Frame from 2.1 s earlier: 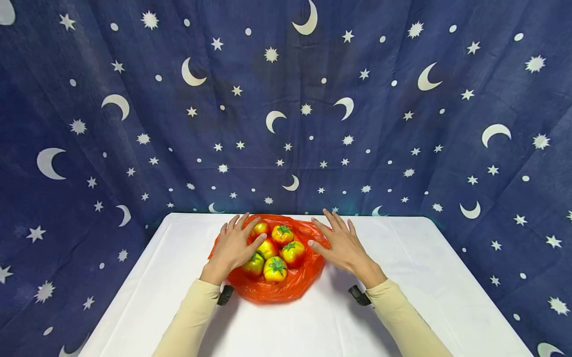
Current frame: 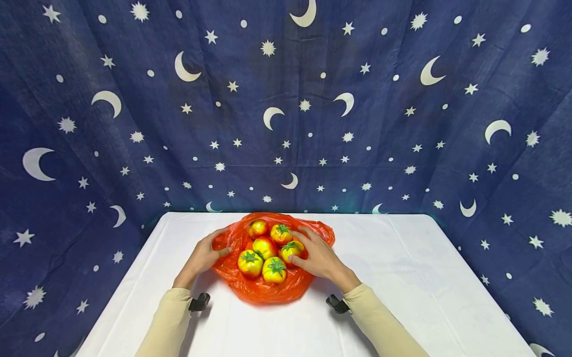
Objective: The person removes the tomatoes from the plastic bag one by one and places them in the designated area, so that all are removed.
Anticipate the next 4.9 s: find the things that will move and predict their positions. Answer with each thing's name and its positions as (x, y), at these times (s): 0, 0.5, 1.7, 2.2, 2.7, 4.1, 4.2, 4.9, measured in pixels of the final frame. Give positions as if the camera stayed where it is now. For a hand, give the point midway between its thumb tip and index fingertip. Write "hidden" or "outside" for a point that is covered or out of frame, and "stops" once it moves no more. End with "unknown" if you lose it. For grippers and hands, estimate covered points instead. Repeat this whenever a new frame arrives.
yellow-red tomato with green stem: (292, 253) (292, 253) (291, 253) (290, 252) (295, 246) (346, 218) (347, 218) (350, 223)
right hand: (291, 246) (291, 249) (288, 252) (287, 251) (291, 245) (344, 216) (346, 216) (350, 219)

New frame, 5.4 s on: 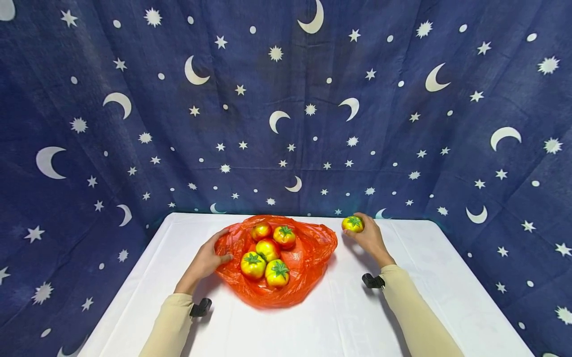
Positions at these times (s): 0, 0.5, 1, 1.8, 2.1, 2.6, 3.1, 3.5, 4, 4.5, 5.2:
right hand: (353, 223) (352, 227) (350, 226) (354, 225) (352, 220) (343, 213) (328, 221) (314, 234) (297, 249) (284, 262) (274, 265)

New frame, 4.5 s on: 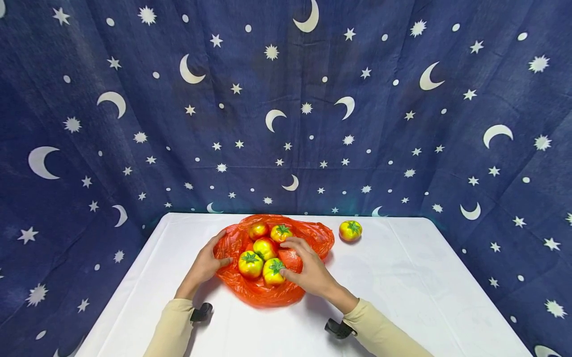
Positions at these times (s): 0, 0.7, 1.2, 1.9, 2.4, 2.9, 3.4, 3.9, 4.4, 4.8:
yellow-red tomato with green stem: (274, 272) (274, 272) (274, 271) (275, 271) (275, 268) (278, 264) (289, 251) (306, 244) (323, 238) (336, 233)
right hand: (281, 261) (272, 264) (271, 269) (271, 271) (272, 269) (276, 263) (286, 250) (302, 243) (321, 237) (334, 231)

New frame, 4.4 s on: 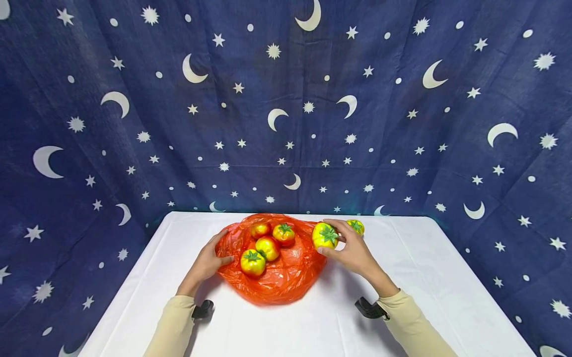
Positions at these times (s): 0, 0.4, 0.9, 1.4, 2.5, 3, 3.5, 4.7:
yellow-red tomato with green stem: (325, 237) (338, 232) (355, 226) (368, 226) (377, 228) stops
right hand: (323, 236) (336, 230) (355, 224) (370, 223) (381, 224) (379, 225) (378, 228) (380, 222)

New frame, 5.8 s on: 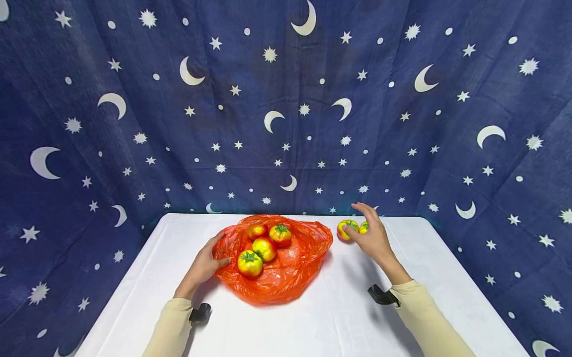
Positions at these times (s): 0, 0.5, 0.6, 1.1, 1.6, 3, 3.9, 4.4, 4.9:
right hand: (351, 217) (336, 224) (331, 226) (311, 239) (296, 247) (262, 258) (253, 261) (248, 262) (246, 262)

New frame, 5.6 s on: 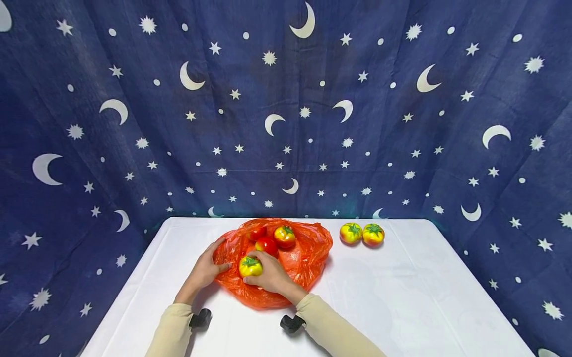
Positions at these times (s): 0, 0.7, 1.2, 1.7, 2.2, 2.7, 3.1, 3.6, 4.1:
yellow-red tomato with green stem: (250, 268) (251, 263) (256, 255) (269, 247) (288, 243) (302, 242) (312, 241) (328, 238) (345, 235)
right hand: (247, 269) (246, 264) (250, 257) (263, 248) (282, 245) (297, 243) (308, 241) (326, 237) (342, 235)

